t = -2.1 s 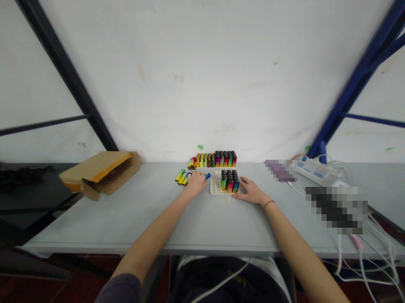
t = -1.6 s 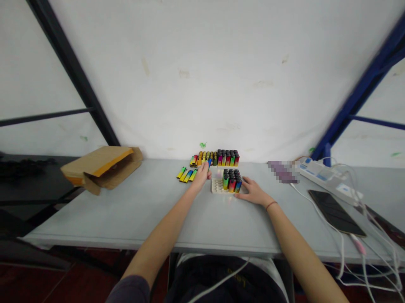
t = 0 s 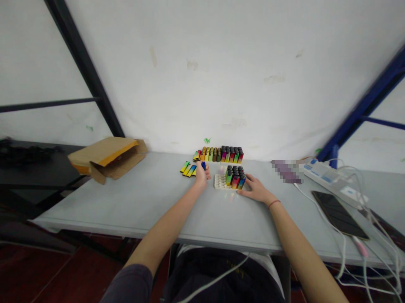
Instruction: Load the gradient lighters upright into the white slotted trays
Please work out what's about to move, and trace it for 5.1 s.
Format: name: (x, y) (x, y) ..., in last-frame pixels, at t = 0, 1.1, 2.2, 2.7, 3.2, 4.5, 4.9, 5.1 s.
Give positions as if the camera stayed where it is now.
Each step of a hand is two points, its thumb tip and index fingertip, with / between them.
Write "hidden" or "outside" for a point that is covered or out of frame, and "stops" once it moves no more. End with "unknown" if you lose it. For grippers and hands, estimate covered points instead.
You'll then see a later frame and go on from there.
blue-yellow gradient lighter: (204, 167) (228, 179) stops
yellow gradient lighter: (198, 171) (198, 171) (201, 167) (204, 157) (207, 172) (205, 166) (215, 163) (221, 168)
left hand: (200, 157)/(205, 168) (232, 177)/(232, 175) (204, 167)/(203, 168) (207, 160)/(210, 167) (203, 155)/(209, 165) (204, 158)/(207, 166) (219, 164)/(219, 162) (220, 166)/(221, 163)

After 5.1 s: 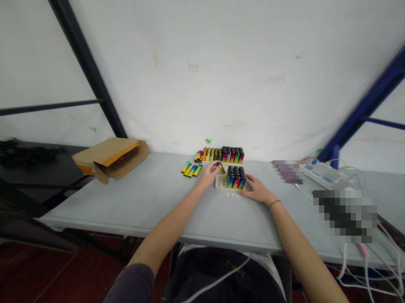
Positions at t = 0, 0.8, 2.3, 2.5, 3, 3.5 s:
green-yellow gradient lighter: (197, 170) (198, 167) (205, 168) (206, 167) (206, 168) (225, 172)
left hand: (221, 166)/(222, 163) (202, 168)/(201, 168) (202, 158)/(206, 168) (203, 159)/(207, 169) (202, 159)/(207, 168) (224, 168)/(225, 166)

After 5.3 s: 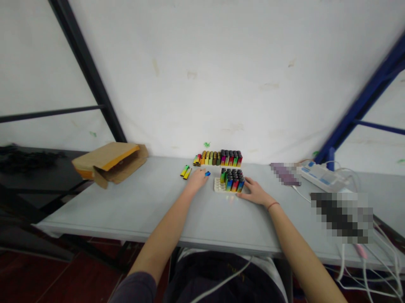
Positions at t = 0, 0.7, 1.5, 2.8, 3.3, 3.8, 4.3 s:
blue-yellow gradient lighter: (207, 174) (205, 173) (202, 170) (224, 177) stops
yellow gradient lighter: (187, 173) (187, 173) (187, 173) (187, 173) (190, 173) (193, 172) (195, 172)

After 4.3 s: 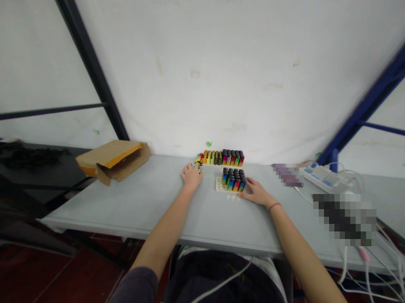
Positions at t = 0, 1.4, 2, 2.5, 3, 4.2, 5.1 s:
yellow gradient lighter: (197, 171) (209, 174) (208, 170) (206, 169) (210, 175) (226, 172) hidden
green-yellow gradient lighter: (189, 170) (189, 170) (189, 170) (189, 170) (189, 170) (196, 168) (207, 169)
left hand: (200, 172)/(198, 165) (208, 159)/(211, 167) (206, 165)/(208, 173) (204, 164)/(207, 171) (209, 161)/(212, 166) (196, 169)/(196, 166) (208, 159)/(211, 168)
right hand: (238, 194)/(239, 182) (238, 195)/(239, 182) (238, 195)/(239, 182) (237, 194)/(239, 180) (234, 188)/(237, 171) (233, 186)/(236, 176) (233, 186)/(237, 177)

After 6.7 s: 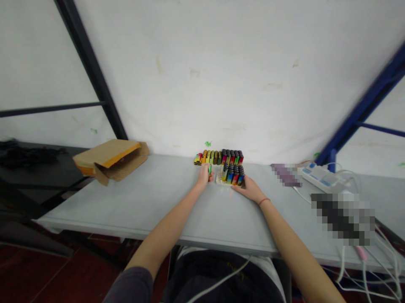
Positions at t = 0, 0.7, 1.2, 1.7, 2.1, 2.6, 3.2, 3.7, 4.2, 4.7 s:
green-yellow gradient lighter: (210, 170) (224, 176) stops
green-yellow gradient lighter: hidden hidden hidden hidden (191, 158) (186, 159) (183, 167) (188, 166) stops
bunch of red-yellow gradient lighters: (198, 159) (198, 159) (198, 159) (200, 156) (199, 159) (196, 160) (193, 168) (198, 173) stops
left hand: (209, 161)/(212, 168) (224, 172)/(227, 171) (224, 173)/(227, 170) (201, 159)/(202, 154) (201, 164)/(201, 158) (201, 165)/(200, 158) (197, 175)/(200, 169) (205, 178)/(207, 171) unknown

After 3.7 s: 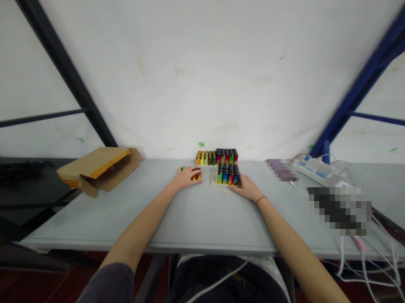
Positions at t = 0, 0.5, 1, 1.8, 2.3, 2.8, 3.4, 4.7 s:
white slotted tray of lighters: (226, 178) (226, 178) (227, 178) (234, 180) stops
green-yellow gradient lighter: (220, 178) (220, 177) (220, 178) (229, 181) stops
green-yellow gradient lighter: (183, 169) (183, 170) (183, 171) (209, 168) (207, 171) (212, 169) (224, 172) (224, 172)
red-yellow gradient lighter: (199, 176) (200, 174) (200, 174) (200, 174) (200, 174) (200, 174) (200, 174) (210, 173)
right hand: (228, 186)/(232, 175) (228, 186)/(232, 176) (229, 186)/(232, 176) (238, 189)/(239, 174) stops

